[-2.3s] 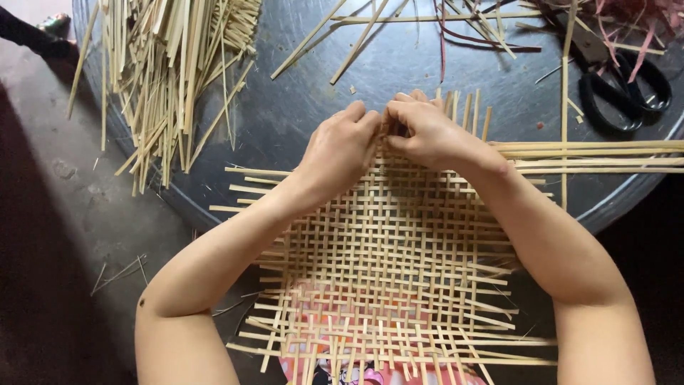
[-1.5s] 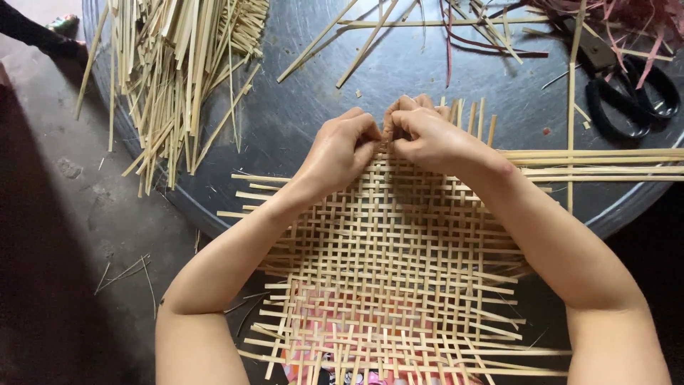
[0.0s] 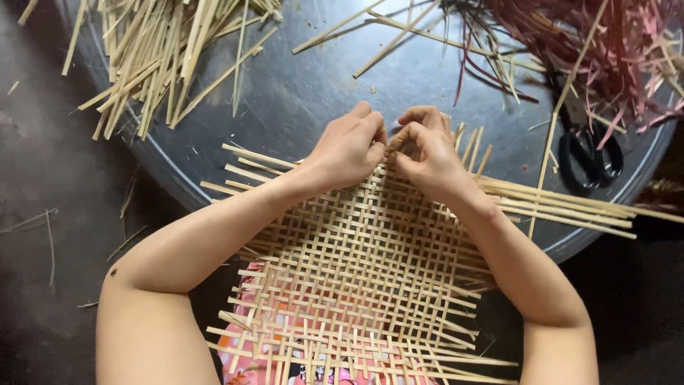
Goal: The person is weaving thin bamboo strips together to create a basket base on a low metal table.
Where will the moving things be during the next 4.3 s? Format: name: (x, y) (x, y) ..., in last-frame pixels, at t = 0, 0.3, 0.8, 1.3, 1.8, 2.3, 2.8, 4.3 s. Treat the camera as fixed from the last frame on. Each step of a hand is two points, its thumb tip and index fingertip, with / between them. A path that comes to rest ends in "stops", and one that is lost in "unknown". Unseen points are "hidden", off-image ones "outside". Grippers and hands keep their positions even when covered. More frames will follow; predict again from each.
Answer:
woven bamboo mat: (361, 262) (359, 263) (367, 262) (369, 260) (367, 260) (370, 263) (375, 266) (371, 262)
left hand: (380, 144)/(378, 145) (380, 146)/(379, 146) (383, 151)/(382, 147) (382, 151)/(386, 150) (381, 149)/(381, 152) (394, 150)/(386, 150) (400, 148)/(393, 144) (382, 150)/(386, 146)
right hand: (392, 159)/(396, 152) (392, 158)/(396, 151) (395, 157)/(395, 154) (400, 151)/(400, 149) (403, 150)/(405, 153) (405, 149)/(407, 152) (413, 151)/(413, 151) (408, 159)/(404, 146)

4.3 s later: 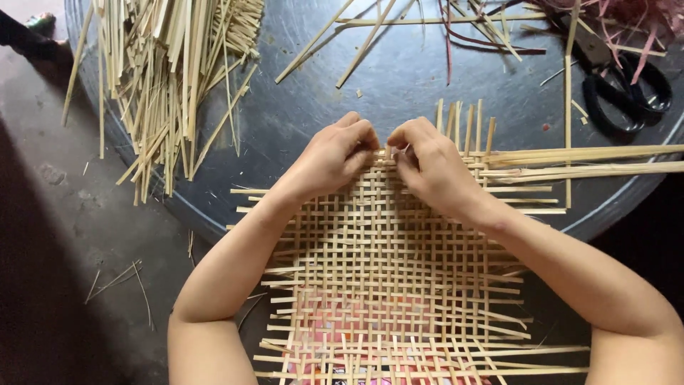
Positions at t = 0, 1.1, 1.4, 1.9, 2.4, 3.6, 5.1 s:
woven bamboo mat: (385, 267) (400, 261) (402, 259) (399, 260) (396, 264) stops
right hand: (399, 156)/(391, 145) (406, 138)/(400, 151) (407, 133)/(398, 147) (400, 156)/(395, 155) stops

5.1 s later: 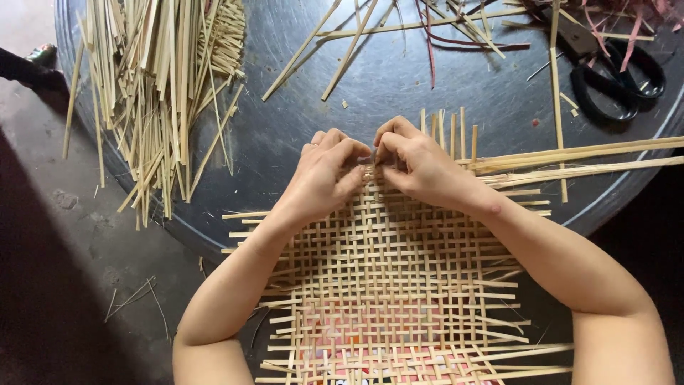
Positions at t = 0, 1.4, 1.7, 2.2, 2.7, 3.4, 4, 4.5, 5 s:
left hand: (364, 174)/(367, 159) (357, 166)/(362, 165) (355, 174)/(356, 170) (356, 179)/(356, 176) (351, 175)/(352, 172) (356, 179)/(360, 171) (362, 175)/(361, 170) (357, 173)/(366, 167) (351, 180)/(357, 173)
right hand: (383, 169)/(383, 166) (381, 172)/(367, 155) (379, 173)/(370, 158) (381, 178)/(368, 160) (379, 178)/(370, 164) (381, 178)/(365, 158) (377, 176)/(371, 159) stops

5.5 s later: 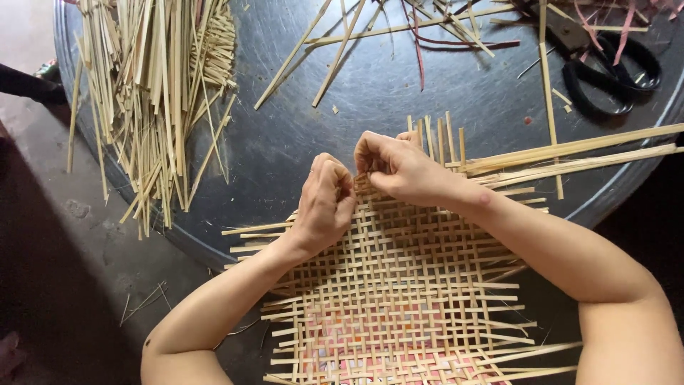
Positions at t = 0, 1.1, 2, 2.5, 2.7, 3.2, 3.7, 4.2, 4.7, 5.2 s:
left hand: (347, 189)/(344, 192) (347, 187)/(346, 191) (351, 186)/(356, 178) (354, 182)/(364, 175) (353, 180)/(361, 174) (351, 179)/(353, 177) (354, 181)/(351, 183) (353, 180)/(351, 183) (348, 179)/(351, 183) (347, 188)/(349, 169)
right hand: (372, 178)/(362, 171) (374, 176)/(356, 166) (380, 170)/(363, 170) (383, 162)/(361, 176) (379, 161)/(357, 166) (374, 163)/(367, 142) (374, 170)/(371, 164) (364, 177)/(367, 177) (364, 178)/(368, 176) (366, 187)/(369, 180)

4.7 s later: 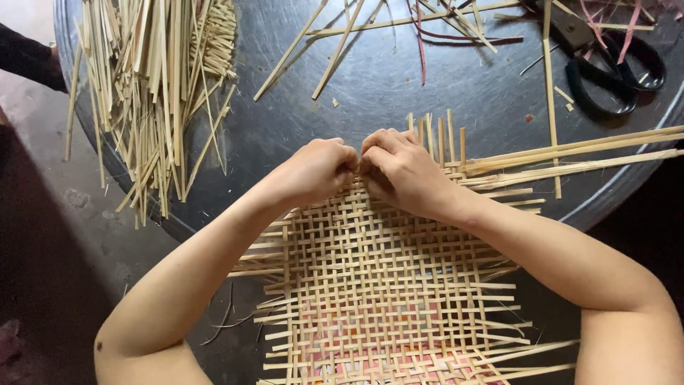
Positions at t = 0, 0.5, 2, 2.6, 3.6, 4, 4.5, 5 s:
left hand: (349, 174)/(352, 178) (347, 183)/(350, 164) (323, 193)/(336, 181) (335, 234)/(333, 187) (327, 169)/(330, 158) (328, 171)/(332, 162) (329, 172)/(332, 165) (332, 171)/(327, 177)
right hand: (366, 173)/(369, 171) (367, 183)/(370, 175) (402, 159)/(385, 157) (385, 297)/(375, 236) (342, 219)/(332, 178) (343, 216)/(332, 173) (345, 217)/(341, 185) (352, 216)/(358, 205)

